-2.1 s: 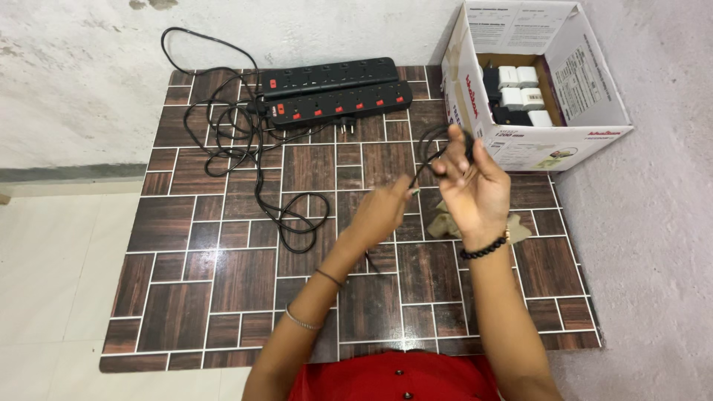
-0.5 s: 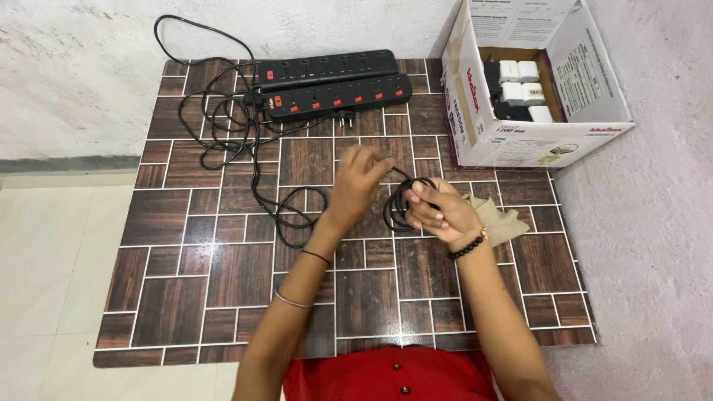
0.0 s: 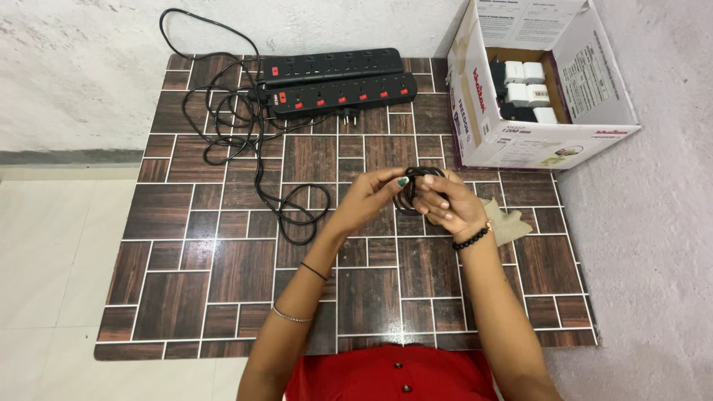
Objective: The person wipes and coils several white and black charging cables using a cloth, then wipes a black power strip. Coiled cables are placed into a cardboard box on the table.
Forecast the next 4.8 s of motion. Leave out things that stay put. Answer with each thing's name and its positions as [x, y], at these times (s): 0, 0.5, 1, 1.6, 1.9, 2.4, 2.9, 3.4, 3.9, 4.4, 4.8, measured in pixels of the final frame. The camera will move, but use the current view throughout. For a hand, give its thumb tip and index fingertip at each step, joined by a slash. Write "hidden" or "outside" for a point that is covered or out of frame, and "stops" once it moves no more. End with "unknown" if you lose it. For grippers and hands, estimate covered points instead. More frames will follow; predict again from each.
black USB charging cable: [416, 187] [405, 179] [400, 180] [400, 186] [398, 184] [398, 182] [405, 182] [421, 178] [404, 172] [396, 177] [394, 188]
left hand: [401, 184]/[414, 174] [397, 177]/[398, 161] [390, 180]/[396, 166] [389, 190]/[391, 176] [387, 195]/[392, 179] [387, 188]/[392, 175] [395, 180]/[396, 173] [358, 162]/[361, 155] [394, 170]/[400, 166] [389, 176]/[392, 173] [383, 184]/[385, 175]
right hand: [428, 176]/[429, 189] [401, 174]/[398, 176] [405, 184]/[406, 176] [408, 185]/[409, 169] [404, 182]/[403, 162] [399, 184]/[405, 165] [408, 173]/[404, 162] [428, 172]/[424, 170] [412, 165]/[406, 161] [403, 176]/[406, 167] [403, 194]/[397, 180]

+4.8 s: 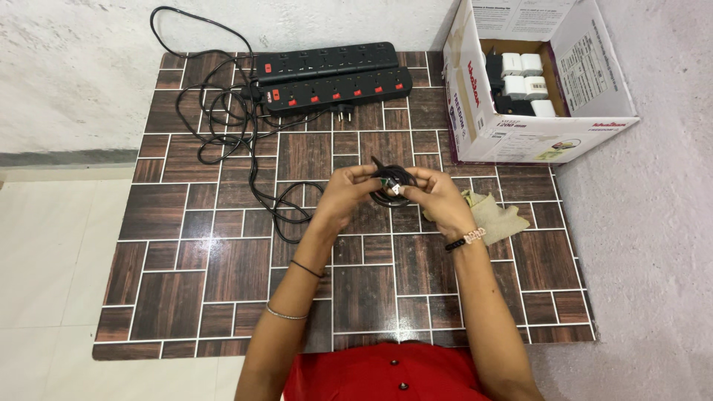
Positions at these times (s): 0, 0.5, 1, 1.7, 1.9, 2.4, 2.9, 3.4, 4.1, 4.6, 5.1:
black USB charging cable: [392, 185] [399, 180] [404, 175] [438, 159] [484, 119] [548, 20] [544, 46] [532, 86] [492, 115] [487, 118] hidden
left hand: [381, 181]/[383, 172] [389, 181]/[399, 182] [390, 188]/[386, 205] [421, 158]/[427, 145] [465, 114]/[469, 105] [530, 39]/[535, 4] [521, 64]/[518, 49] [499, 92]/[496, 85] [479, 98]/[481, 100] [497, 76]/[498, 77] [481, 79]/[491, 39]
right hand: [401, 191]/[395, 177] [407, 173]/[401, 165] [414, 166]/[416, 158] [450, 148]/[448, 140] [501, 113]/[506, 99] [562, 25]/[568, 13] [556, 49]/[559, 40] [538, 86]/[531, 81] [501, 118]/[501, 119] [515, 72]/[510, 63] [498, 60]/[496, 50]

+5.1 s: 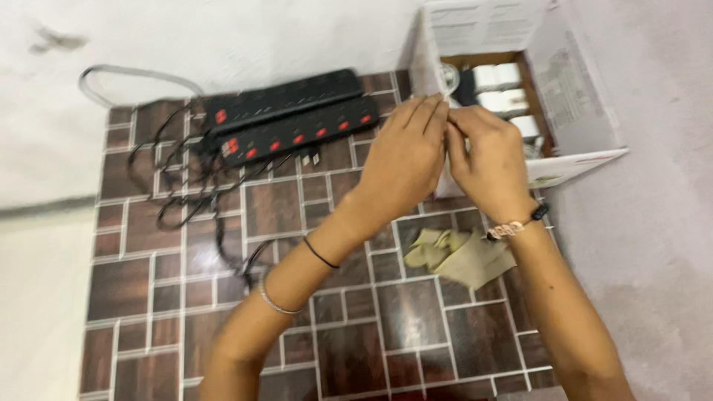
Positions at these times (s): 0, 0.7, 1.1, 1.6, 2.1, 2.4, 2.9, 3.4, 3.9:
beige cloth: [460, 257] [460, 257] [460, 257] [460, 257] [460, 257] [460, 257] [460, 257] [474, 273] [441, 248]
black power strip with a row of red switches: [300, 130] [299, 145] [303, 146] [298, 138] [322, 207] [346, 256] [322, 255] [330, 250] [330, 250]
left hand: [436, 145]/[440, 104] [306, 182]/[291, 151] [292, 189]/[289, 171] [266, 187]/[271, 176] [276, 273]/[282, 264] [290, 312]/[294, 298] [239, 246]/[228, 231] [458, 304]/[464, 267] [413, 261]/[409, 219]
right hand: [450, 128]/[447, 116] [328, 163]/[303, 132] [334, 162]/[313, 126] [331, 152]/[309, 118] [350, 230]/[329, 188] [374, 273]/[345, 236] [361, 272]/[353, 239] [475, 269]/[467, 257] [444, 265]/[453, 240]

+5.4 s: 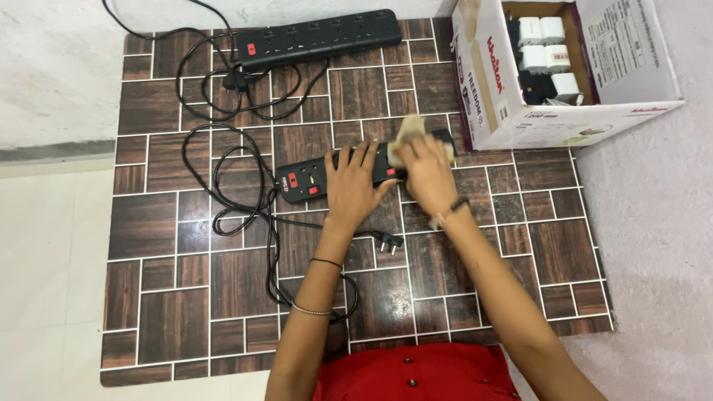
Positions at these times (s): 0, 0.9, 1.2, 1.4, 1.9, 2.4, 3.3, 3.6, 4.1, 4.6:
beige cloth: [412, 138] [451, 158] [443, 130] [457, 169] [405, 195] [376, 211] [300, 187] [356, 176] [281, 214] [332, 221]
black power strip with a row of red switches: [365, 166] [368, 166] [369, 167] [369, 167] [374, 173] [381, 181] [381, 171] [376, 171] [381, 171] [378, 162]
left hand: [397, 181]/[374, 141] [413, 180]/[403, 133] [412, 180]/[403, 134] [412, 183]/[404, 135] [335, 200]/[315, 155] [326, 206]/[290, 160] [320, 205]/[293, 167] [319, 211]/[287, 170] [315, 206]/[289, 174] [333, 212]/[298, 184]
right hand: [412, 166]/[395, 150] [448, 186]/[430, 171] [437, 150]/[420, 128] [446, 197]/[432, 173] [406, 201]/[396, 172] [394, 203]/[378, 179] [341, 182]/[319, 167] [401, 169]/[385, 166] [327, 207]/[307, 202] [347, 196]/[340, 194]

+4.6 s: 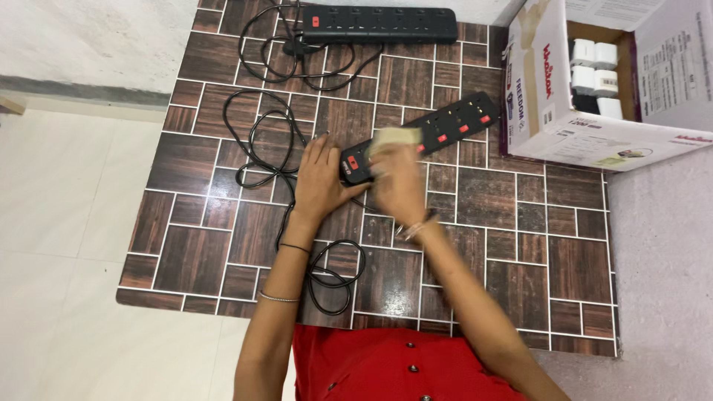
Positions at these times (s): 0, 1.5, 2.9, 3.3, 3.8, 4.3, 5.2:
beige cloth: [393, 143] [406, 109] [463, 92] [361, 128] [469, 94] [444, 106] [362, 128]
black power strip with a row of red switches: [419, 137] [410, 127] [426, 128] [425, 125] [417, 134] [411, 132] [411, 105]
left hand: [364, 181]/[338, 147] [343, 147]/[337, 150] [377, 174]/[355, 136] [358, 166]/[342, 129] [356, 182]/[333, 138] [353, 178]/[332, 142] [357, 165]/[333, 127]
right hand: [382, 165]/[377, 162] [411, 123]/[401, 103] [462, 87]/[465, 71] [358, 168]/[347, 137] [448, 115]/[449, 90] [442, 119]/[436, 95] [374, 159]/[357, 142]

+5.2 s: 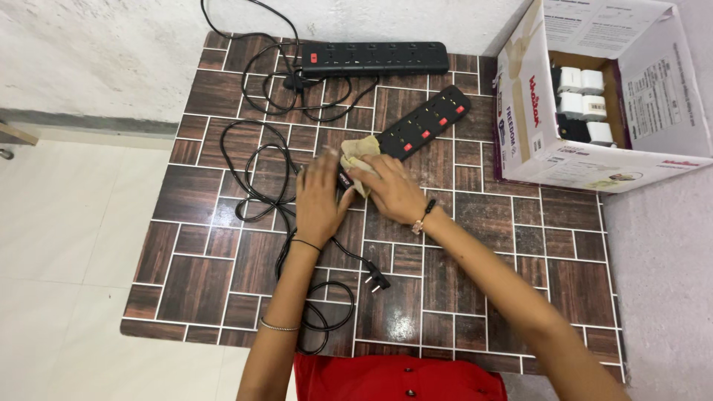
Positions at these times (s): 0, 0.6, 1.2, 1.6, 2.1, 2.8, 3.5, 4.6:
beige cloth: [359, 157] [391, 125] [411, 200] [388, 216] [410, 257] [420, 234] [452, 224] [467, 193]
black power strip with a row of red switches: [405, 135] [395, 134] [403, 135] [432, 131] [388, 102] [391, 115] [379, 122] [381, 126]
left hand: [355, 192]/[331, 156] [362, 197]/[340, 164] [360, 208]/[354, 210] [388, 190]/[390, 195] [317, 115]/[321, 117] [333, 130]/[341, 136] [274, 128]/[268, 150] [305, 185]/[328, 165]
right hand: [372, 187]/[354, 170] [390, 150]/[377, 132] [429, 183]/[418, 175] [392, 211]/[407, 186] [410, 249]/[398, 229] [418, 230]/[413, 203] [448, 228]/[454, 196] [471, 199]/[474, 170]

